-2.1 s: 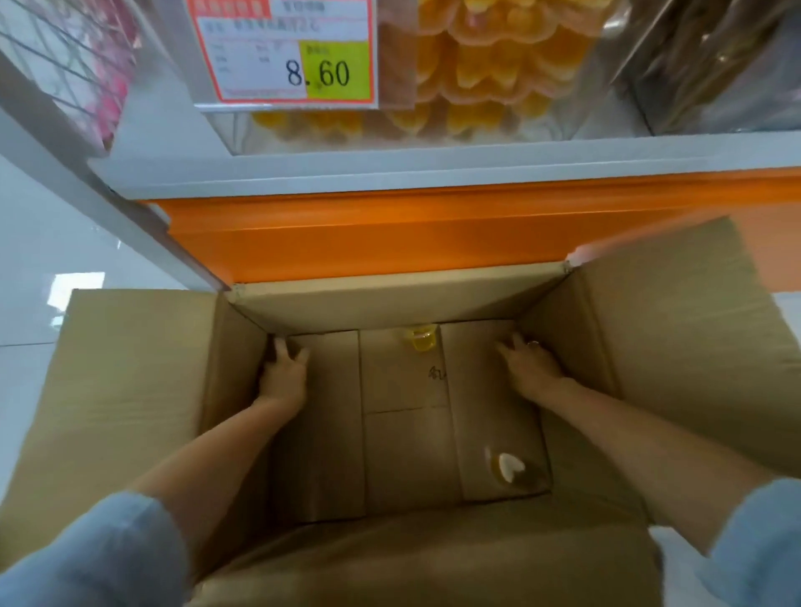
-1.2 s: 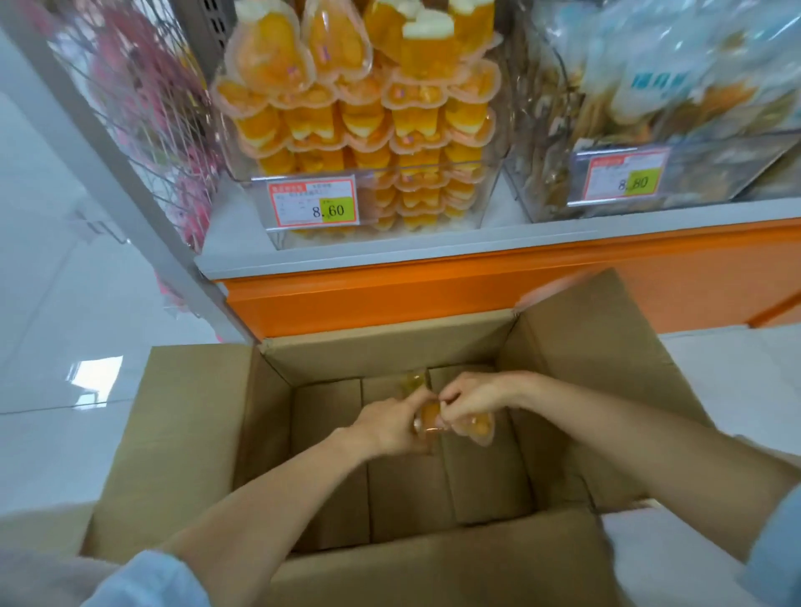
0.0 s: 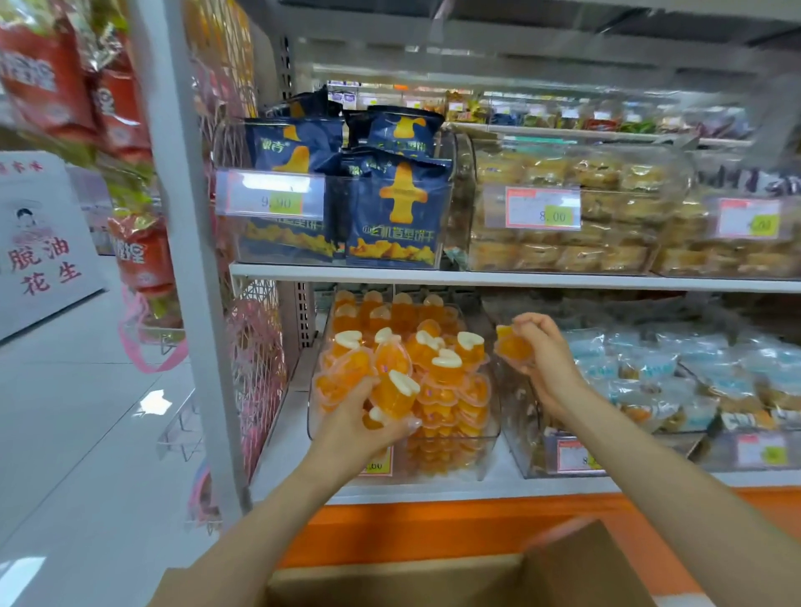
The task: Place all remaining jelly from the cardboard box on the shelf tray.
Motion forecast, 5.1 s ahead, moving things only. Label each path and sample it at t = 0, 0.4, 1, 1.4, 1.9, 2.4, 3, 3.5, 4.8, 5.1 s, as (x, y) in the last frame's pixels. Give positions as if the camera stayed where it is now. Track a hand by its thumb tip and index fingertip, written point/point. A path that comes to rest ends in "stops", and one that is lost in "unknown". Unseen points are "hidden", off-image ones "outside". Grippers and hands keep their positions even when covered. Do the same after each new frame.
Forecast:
orange heart jelly cup: (512, 344) (484, 309) (436, 308) stops
orange heart jelly cup: (396, 393) (415, 392) (413, 388) (408, 387) (413, 387) (409, 388) (402, 382) (404, 383) stops
orange heart jelly cup: (377, 415) (396, 416) (396, 414) (392, 413) stops
left hand: (425, 421)/(401, 385) (437, 418)/(420, 377) (432, 411)/(418, 381) (430, 408)/(414, 379) (433, 409)/(419, 380) (429, 409)/(414, 376) (425, 403)/(406, 371) (425, 404)/(408, 376) (429, 409)/(416, 374) (431, 405)/(416, 372)
right hand: (509, 327)/(514, 322) (481, 323)/(480, 302) (443, 329)/(425, 308) (437, 317)/(430, 316) (441, 325)/(437, 324) (424, 305)/(419, 308) (408, 322)/(403, 306) (395, 312)/(394, 310) (464, 331)/(451, 314) (464, 350)/(462, 330)

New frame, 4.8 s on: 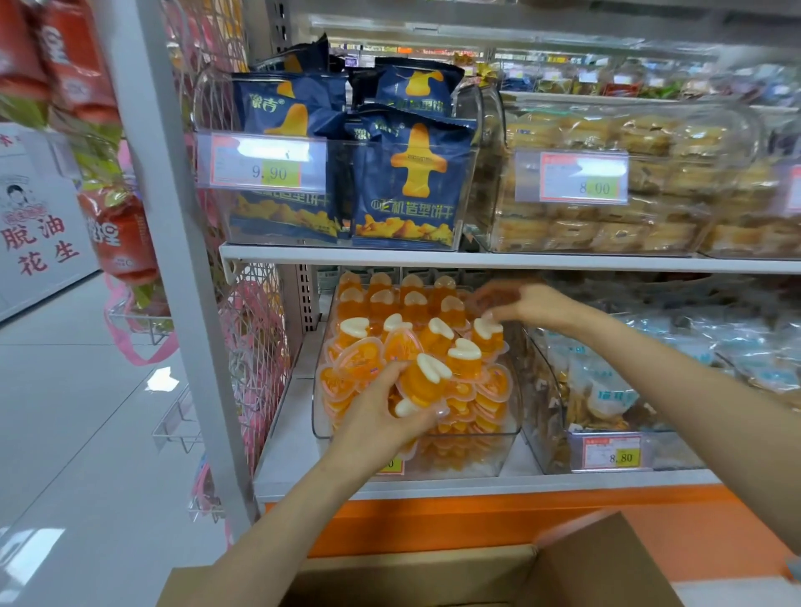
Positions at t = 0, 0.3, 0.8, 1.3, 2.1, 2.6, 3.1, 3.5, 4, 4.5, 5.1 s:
orange heart jelly cup: (424, 379) (424, 378) (420, 377) (421, 379) (364, 381) (340, 372) (335, 366) (346, 370) (352, 371) (358, 371) (364, 373)
orange heart jelly cup: (404, 408) (403, 408) (399, 406) (400, 408) (342, 413) (320, 406) (315, 401) (325, 404) (333, 404) (340, 404) (344, 405)
orange heart jelly cup: (487, 335) (486, 333) (462, 326) (458, 323) hidden hidden hidden hidden hidden hidden hidden
orange heart jelly cup: (396, 324) (396, 324) (396, 324) (396, 324) hidden hidden (388, 325) (384, 324) (388, 321) (378, 321) (381, 324)
orange heart jelly cup: (437, 335) (437, 335) (437, 335) (437, 335) hidden hidden hidden hidden hidden hidden (428, 321)
left hand: (446, 407)/(432, 368) (450, 404)/(431, 366) (449, 404)/(427, 363) (450, 406)/(429, 366) (392, 411)/(379, 369) (369, 396)/(352, 366) (361, 386)/(344, 354) (375, 389)/(356, 352) (381, 393)/(365, 357) (390, 392)/(370, 363) (393, 403)/(379, 361)
right hand: (481, 318)/(467, 299) (481, 338)/(479, 317) (456, 333)/(451, 311) (447, 335)/(448, 300) (363, 319)/(353, 308) (352, 328)/(346, 300) (387, 322)/(386, 302) (385, 323)/(382, 309) (386, 323)/(388, 299) (378, 316)/(381, 296) (424, 324)/(414, 309)

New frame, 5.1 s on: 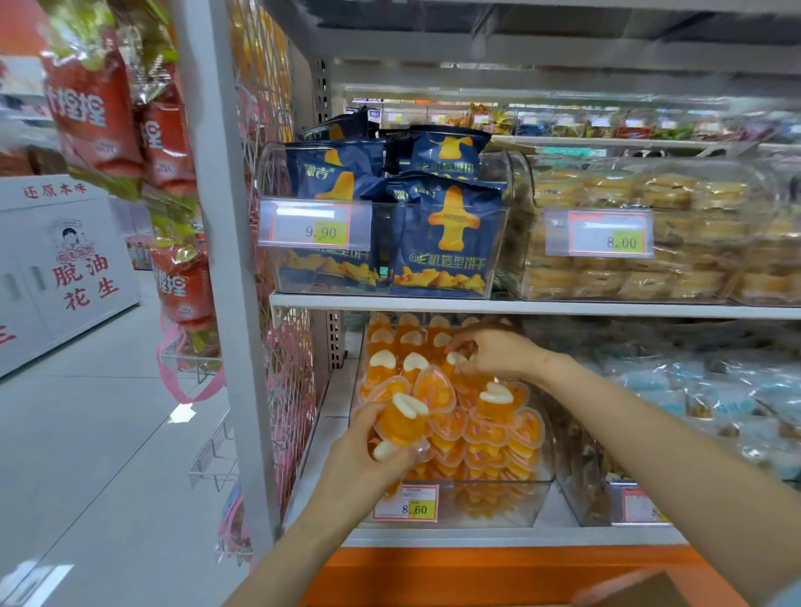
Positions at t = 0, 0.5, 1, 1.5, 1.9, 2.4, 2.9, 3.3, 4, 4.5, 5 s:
orange heart jelly cup: (403, 418) (402, 417) (409, 421) (401, 421) (395, 423) (342, 429) (336, 429) (340, 427) (349, 424) (356, 424) (374, 421)
orange heart jelly cup: (384, 449) (384, 449) (389, 451) (382, 452) (378, 451) (330, 457) (326, 457) (330, 455) (338, 452) (342, 453) (360, 450)
left hand: (433, 449)/(416, 405) (437, 442)/(414, 404) (441, 445)/(417, 405) (431, 452)/(410, 410) (425, 441)/(402, 409) (374, 443)/(353, 416) (366, 440)/(347, 416) (372, 437)/(352, 416) (380, 435)/(359, 413) (381, 437)/(364, 416) (400, 438)/(378, 408)
right hand: (454, 366)/(443, 351) (463, 368)/(453, 333) (473, 370)/(465, 339) (431, 386)/(423, 360) (452, 425)/(457, 419) (387, 390)/(382, 375) (396, 388)/(389, 364) (379, 399)/(376, 369) (436, 408)/(429, 368) (425, 410)/(446, 379) (416, 398)/(437, 383)

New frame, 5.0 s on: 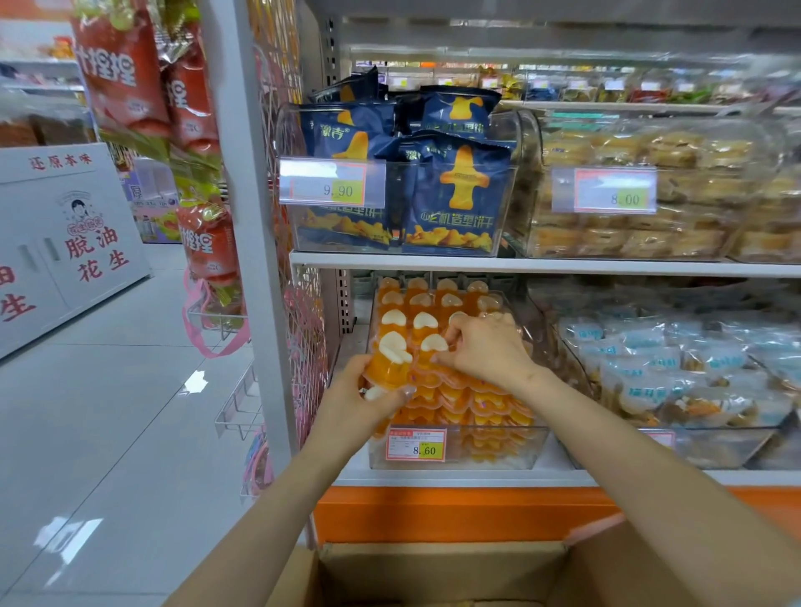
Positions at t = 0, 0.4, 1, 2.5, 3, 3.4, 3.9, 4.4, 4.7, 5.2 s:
orange heart jelly cup: (389, 365) (452, 372) (469, 354) (475, 353) stops
orange heart jelly cup: (376, 394) (435, 398) (425, 390) (459, 387) (470, 387) (493, 384) (554, 313) (507, 291) stops
left hand: (412, 383)/(392, 358) (482, 400)/(449, 359) (451, 409)/(444, 372) (467, 398)/(466, 363) (477, 399)/(470, 372) (501, 394)/(496, 364) (488, 380)/(492, 367) (453, 382)/(468, 376) stops
right hand: (426, 351)/(445, 339) (461, 383)/(443, 351) (469, 355)/(463, 325) (517, 358)/(502, 326) (513, 356)/(504, 324) (516, 352)/(507, 328) (551, 319)/(551, 295) (497, 294)/(503, 291) (492, 300)/(494, 283) (478, 287)/(479, 282)

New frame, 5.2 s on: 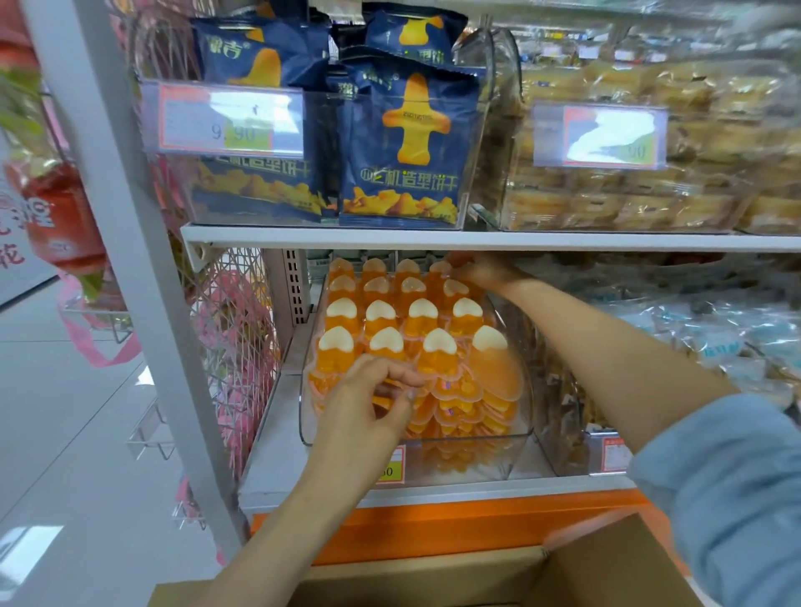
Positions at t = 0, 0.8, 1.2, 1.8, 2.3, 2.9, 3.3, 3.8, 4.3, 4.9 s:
left hand: (416, 388)/(429, 383) (414, 387)/(429, 383) (415, 387)/(429, 385) (414, 389)/(431, 386) (415, 387)/(430, 386) (368, 368)/(369, 343) (393, 397)/(382, 376) (428, 453)/(432, 410) (445, 499)/(450, 465) outside
right hand: (445, 268)/(446, 262) (464, 268)/(463, 261) (449, 294)/(461, 298) (433, 287)/(456, 280) (459, 317)/(455, 297) (487, 366)/(481, 329) (480, 352)/(480, 325) (493, 376)/(493, 344) (471, 456)/(469, 448) outside

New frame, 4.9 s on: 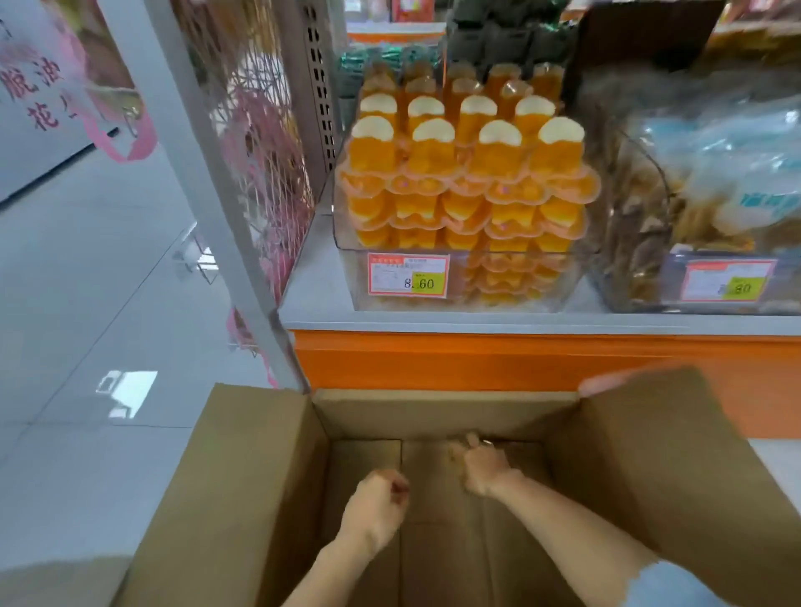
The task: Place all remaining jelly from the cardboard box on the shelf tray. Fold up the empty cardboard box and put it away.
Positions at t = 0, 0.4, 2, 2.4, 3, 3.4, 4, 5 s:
brown cardboard box: (444, 513) (444, 513) (444, 513) (444, 513) (441, 561) (443, 574) (457, 560) outside
small yellow jelly cup: (458, 453) (453, 478) (564, 102) (564, 102) (564, 102) (564, 102) (564, 102) hidden
left hand: (399, 490)/(409, 482) (429, 468)/(436, 460) (497, 345)/(503, 341) unknown
right hand: (477, 472)/(448, 437) (444, 489)/(447, 450) (595, 79)/(604, 60) (637, 479)/(612, 478) (653, 496)/(657, 444) (651, 474)/(660, 438) (549, 534)/(576, 453) (290, 550)/(312, 455)

